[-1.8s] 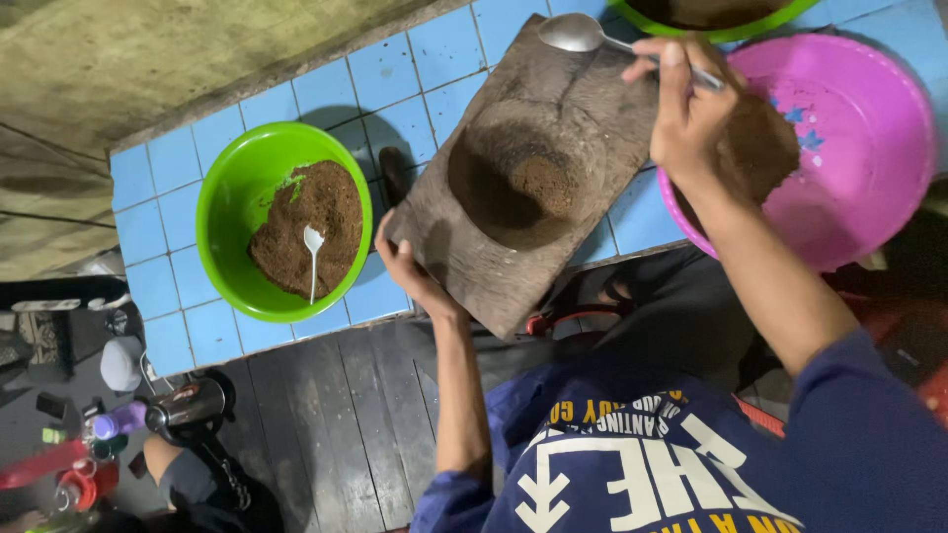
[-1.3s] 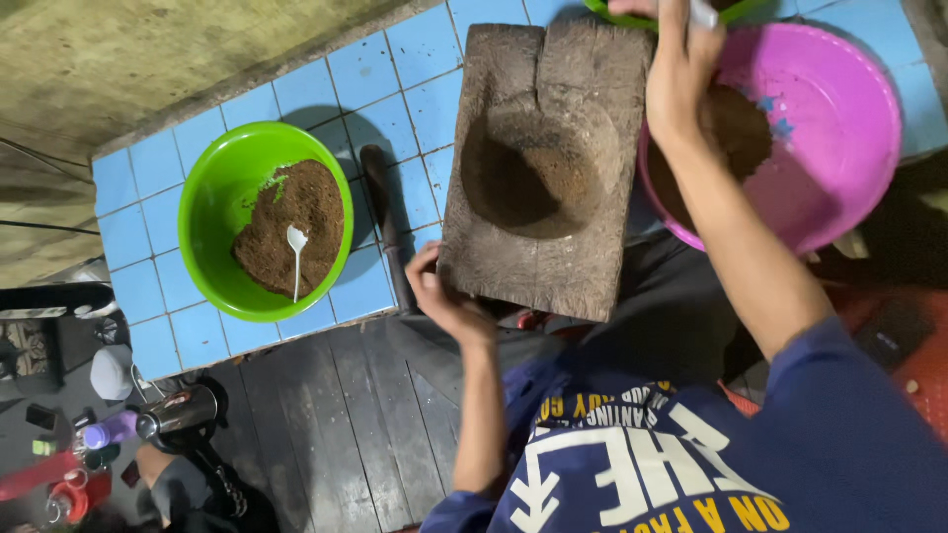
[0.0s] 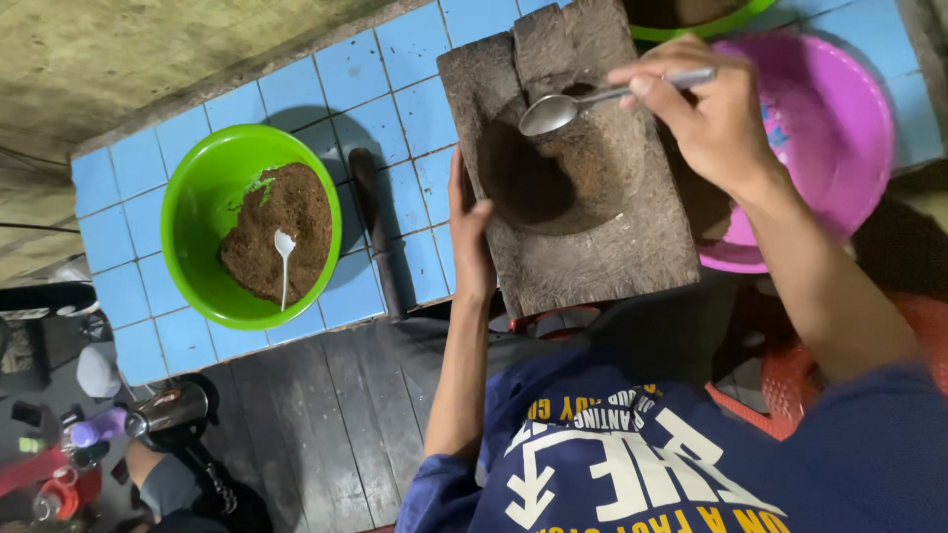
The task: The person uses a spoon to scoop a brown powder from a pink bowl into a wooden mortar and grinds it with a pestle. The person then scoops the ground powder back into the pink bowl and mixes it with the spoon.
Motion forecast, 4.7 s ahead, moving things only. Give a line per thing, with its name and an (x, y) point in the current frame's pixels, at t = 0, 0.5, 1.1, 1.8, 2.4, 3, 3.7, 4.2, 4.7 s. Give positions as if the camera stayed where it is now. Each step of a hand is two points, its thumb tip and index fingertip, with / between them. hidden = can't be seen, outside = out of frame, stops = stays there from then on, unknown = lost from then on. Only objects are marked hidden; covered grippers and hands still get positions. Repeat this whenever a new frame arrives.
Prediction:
wooden mortar: (566, 157) (570, 153) (522, 180) (586, 160) (614, 139) (633, 125) (620, 137) stops
metal spoon: (610, 95) (608, 107) (560, 139) (626, 134) (659, 120) (664, 110) (642, 149) stops
left hand: (485, 203)/(456, 150) (490, 191)/(500, 175) (440, 201)/(451, 168) (555, 185)/(501, 127) (581, 169)/(562, 100) (600, 160)/(601, 128) (589, 178)/(584, 185) stops
right hand: (638, 74)/(623, 65) (640, 81)/(605, 75) (597, 107)/(571, 96) (655, 103)/(634, 93) (696, 90)/(658, 83) (675, 118)/(684, 107) (634, 153)/(632, 140) (630, 163)/(625, 149) (633, 164)/(631, 146)

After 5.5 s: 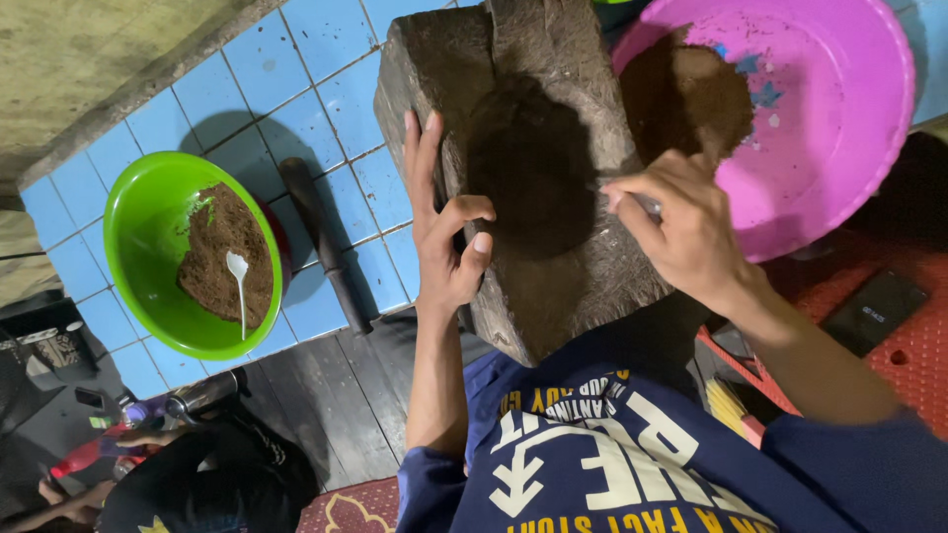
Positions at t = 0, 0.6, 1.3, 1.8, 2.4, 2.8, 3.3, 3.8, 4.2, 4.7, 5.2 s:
metal spoon: (598, 190) (605, 189) (805, 111) (806, 106) (600, 182) (584, 191) (585, 205) (596, 178) (595, 213) (748, 125) (803, 91)
right hand: (623, 191)/(610, 190) (639, 174)/(620, 167) (853, 114)/(846, 104) (841, 120)/(825, 114) (626, 176)/(605, 165) (590, 202)/(581, 183) (583, 206)/(575, 201) (605, 183)/(598, 174) (621, 203)/(613, 193) (794, 127)/(795, 114) (842, 124)/(835, 110)

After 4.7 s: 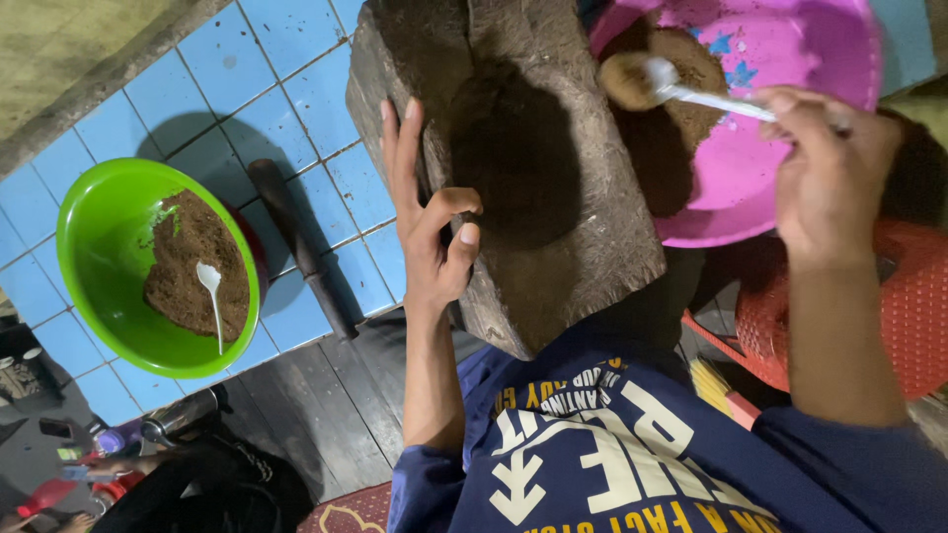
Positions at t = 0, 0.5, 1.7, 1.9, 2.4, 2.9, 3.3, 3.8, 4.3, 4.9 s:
metal spoon: (723, 104) (775, 67) (560, 190) (559, 190) (596, 140) (586, 195) (573, 172) (565, 203) (721, 117) (759, 94)
right hand: (767, 104)/(768, 90) (815, 98)/(806, 84) (566, 201)/(558, 175) (553, 207)/(547, 186) (605, 147)/(600, 134) (598, 184)/(590, 180) (574, 182)/(567, 164) (596, 196)/(580, 193) (770, 119)/(758, 108) (802, 116)/(790, 108)

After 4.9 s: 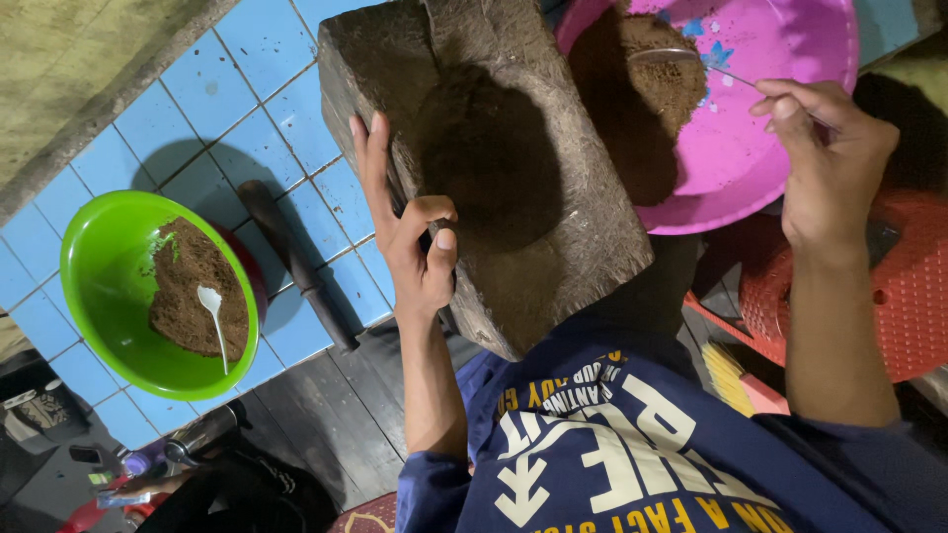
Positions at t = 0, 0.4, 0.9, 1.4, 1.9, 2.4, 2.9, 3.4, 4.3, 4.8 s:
metal spoon: (732, 76) (564, 153) (552, 187) (538, 163) (538, 206) (551, 174) (549, 194) (682, 120) (601, 157) (536, 194)
right hand: (777, 94)/(765, 87) (607, 156)/(599, 159) (558, 178)/(557, 185) (543, 175)/(532, 168) (542, 214)/(514, 197) (554, 173)/(550, 176) (581, 176)/(562, 190) (729, 101)/(708, 107) (634, 160)/(614, 150) (553, 187)/(528, 174)

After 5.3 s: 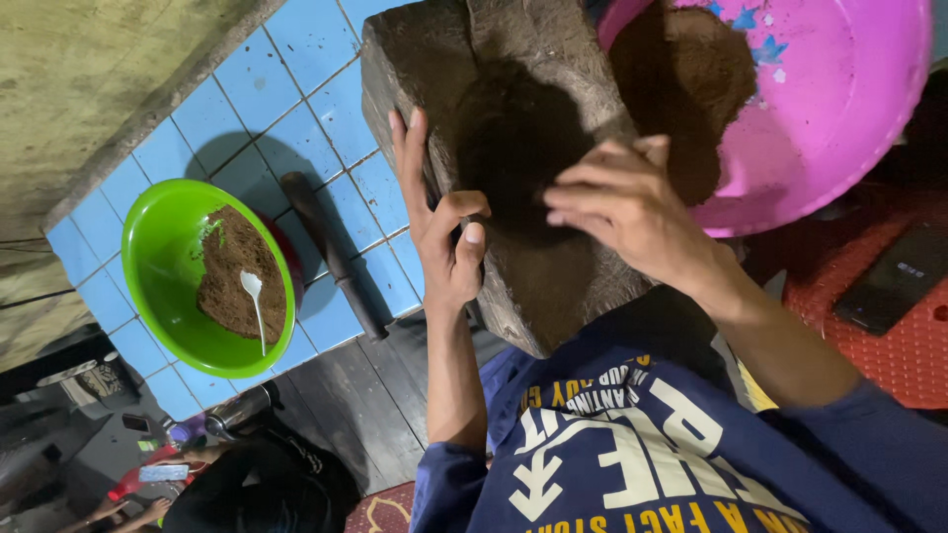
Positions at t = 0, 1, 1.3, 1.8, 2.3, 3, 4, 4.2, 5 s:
metal spoon: (551, 204) (551, 149) (556, 215) (593, 181) (604, 207) (580, 193) (583, 201) (595, 167) (585, 129)
right hand: (570, 203)/(547, 193) (565, 170)/(551, 150) (570, 226)/(548, 217) (602, 189)/(575, 178) (613, 215)/(591, 195) (579, 209)/(570, 189) (591, 207)/(580, 182) (606, 179)/(604, 158) (603, 145)/(593, 127)

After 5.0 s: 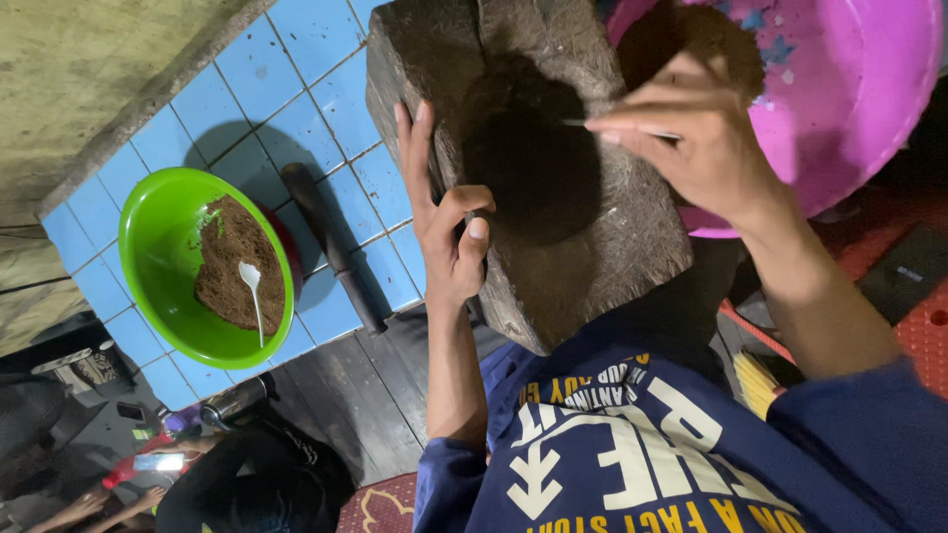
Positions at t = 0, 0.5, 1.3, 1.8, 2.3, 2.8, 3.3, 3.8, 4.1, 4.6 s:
metal spoon: (590, 124) (588, 144) (594, 171) (598, 188) (809, 53) (701, 115) (572, 199) (561, 201) (608, 150) (577, 133)
right hand: (608, 141)/(598, 122) (604, 150)/(593, 131) (601, 182)/(594, 172) (623, 179)/(599, 173) (866, 32)/(830, 49) (734, 115)/(723, 136) (583, 202)/(576, 189) (580, 193)/(553, 184) (625, 160)/(616, 153) (599, 149)/(588, 124)

